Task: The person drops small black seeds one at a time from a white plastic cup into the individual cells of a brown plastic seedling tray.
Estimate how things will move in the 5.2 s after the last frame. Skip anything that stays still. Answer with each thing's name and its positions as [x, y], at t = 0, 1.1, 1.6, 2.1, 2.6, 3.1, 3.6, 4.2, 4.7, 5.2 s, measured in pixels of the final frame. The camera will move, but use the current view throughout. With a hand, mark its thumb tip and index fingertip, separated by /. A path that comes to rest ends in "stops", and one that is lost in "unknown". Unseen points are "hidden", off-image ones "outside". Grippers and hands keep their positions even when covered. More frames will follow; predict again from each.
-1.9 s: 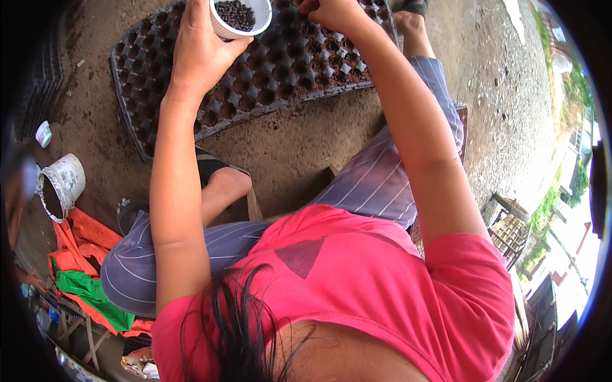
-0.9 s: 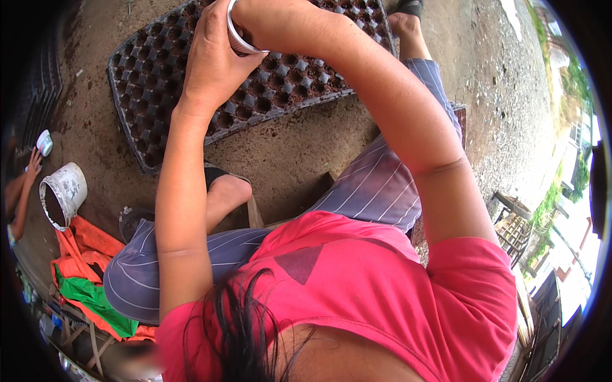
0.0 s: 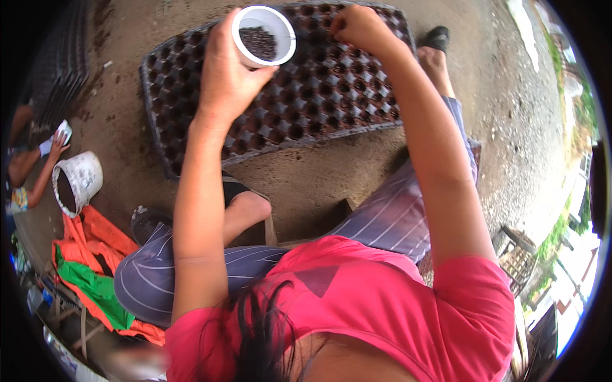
white plastic cup of black seeds: [263, 36] [259, 34] [264, 35] [262, 30] [263, 34] [264, 38] [280, 43] [276, 40] [270, 38] [262, 38]
right hand: [338, 33]/[334, 29] [338, 18]/[332, 14] [340, 18]/[331, 15] [361, 32]/[358, 28] [351, 85]/[351, 84] [345, 43]/[348, 43] [289, 55]/[282, 51] [340, 5]/[337, 1] [323, 9]/[317, 4] [319, 9]/[313, 5]

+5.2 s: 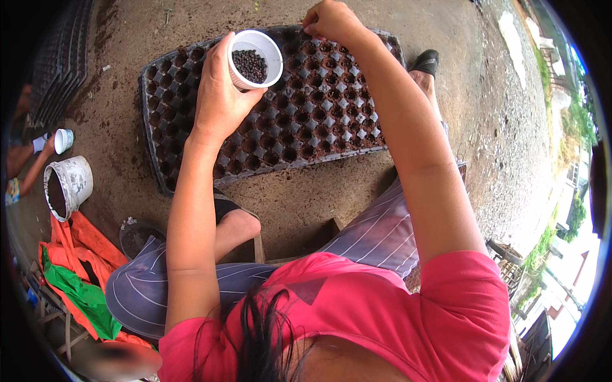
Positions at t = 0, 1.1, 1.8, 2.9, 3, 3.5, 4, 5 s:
white plastic cup of black seeds: [254, 60] [252, 58] hidden hidden hidden [254, 58] [277, 77] [266, 72]
right hand: [310, 30]/[304, 26] [320, 60]/[314, 52] [313, 57]/[312, 49] [311, 36]/[310, 35] [299, 34]/[306, 32] [295, 38]/[294, 34] [294, 80]/[290, 70] [319, 83]/[314, 78]

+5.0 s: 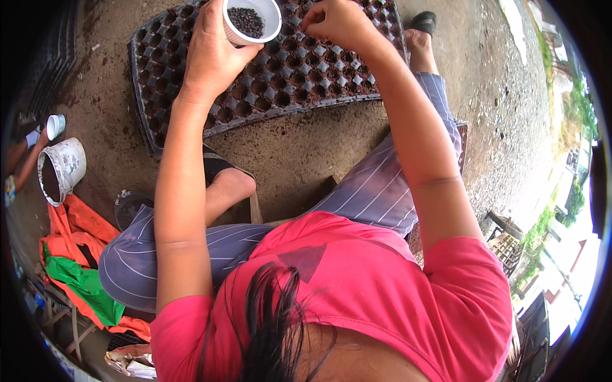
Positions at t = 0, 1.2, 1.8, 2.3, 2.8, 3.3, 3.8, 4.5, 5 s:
white plastic cup of black seeds: [251, 17] [247, 19] [270, 30] [255, 26] [262, 30] [269, 35] [276, 40] [245, 33] [245, 33]
left hand: [257, 41]/outside [256, 38]/outside [273, 48]/outside [258, 42]/outside unknown
right hand: [307, 30]/[303, 26] [315, 56]/[309, 54] [302, 50]/[298, 42] [322, 83]/[319, 79] [326, 78]/[323, 74] [318, 76]/[319, 73] [281, 41]/[283, 38] [305, 90]/[299, 84] [301, 91]/[301, 89]

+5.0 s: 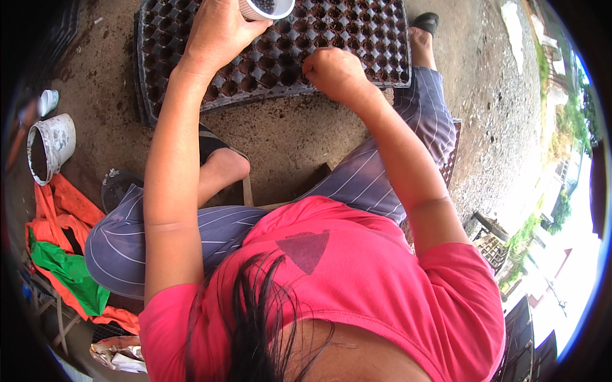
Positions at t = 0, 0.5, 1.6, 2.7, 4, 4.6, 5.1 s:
white plastic cup of black seeds: [267, 6] [268, 6] [265, 7] [283, 16] [258, 2] [257, 0] [276, 5]
left hand: [268, 13]/outside [269, 12]/outside [268, 11]/outside [287, 31]/outside [258, 16]/outside [257, 18]/outside [279, 29]/outside
right hand: [309, 72]/[308, 71] [308, 76]/[310, 73] [312, 73]/[312, 74] [285, 3]/outside [307, 44]/[308, 44] [308, 19]/[312, 17] [277, 18]/[274, 16]

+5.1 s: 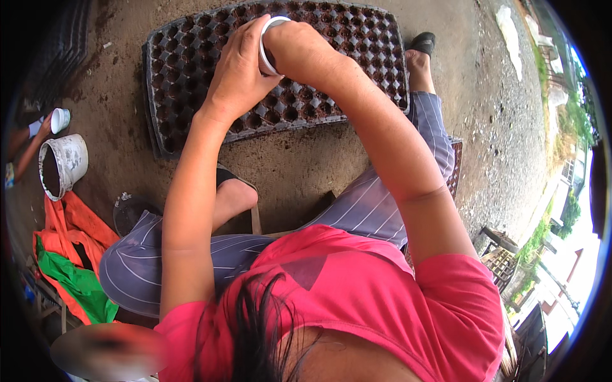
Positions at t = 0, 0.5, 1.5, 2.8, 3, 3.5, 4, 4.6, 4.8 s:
white plastic cup of black seeds: [274, 45] [246, 34] [247, 33] [255, 41] [244, 35] [241, 30] stops
left hand: [278, 68]/[266, 14] [249, 56]/[228, 7] [250, 57]/[228, 7] [260, 61]/[243, 10] [248, 57]/[227, 9] [245, 53]/[222, 6] [244, 53]/[220, 5] [242, 53]/[216, 6] unknown
right hand: [276, 56]/[272, 53] [303, 42]/[297, 37] [300, 21]/[297, 17] [260, 43]/[253, 35] [287, 11]/[284, 7] [299, 14]/[292, 12] [302, 14]/[296, 14] [297, 4]/[291, 2] [299, 3]/[293, 0]

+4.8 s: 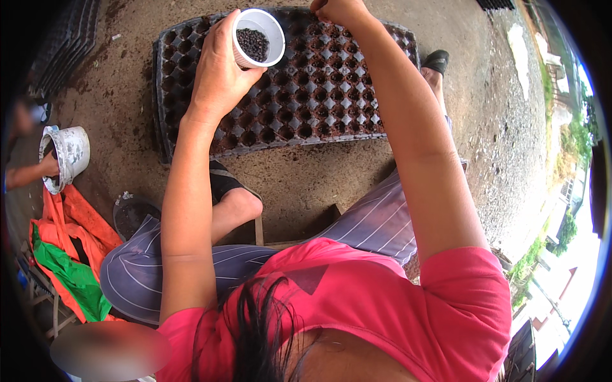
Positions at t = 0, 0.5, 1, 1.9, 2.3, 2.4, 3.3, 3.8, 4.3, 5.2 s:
white plastic cup of black seeds: [256, 40] [258, 41] [245, 37] [237, 34] [234, 33] [240, 37] [234, 35] [231, 33] [233, 33] [265, 46]
right hand: [319, 13]/[313, 9] [297, 27]/[291, 24] [277, 17]/[272, 13] [300, 7]/[295, 6] [278, 14]/[270, 11] [258, 36]/[250, 35] [308, 38]/[295, 35] [303, 46]/[296, 41] [303, 37]/[301, 34] [276, 48]/[271, 45]

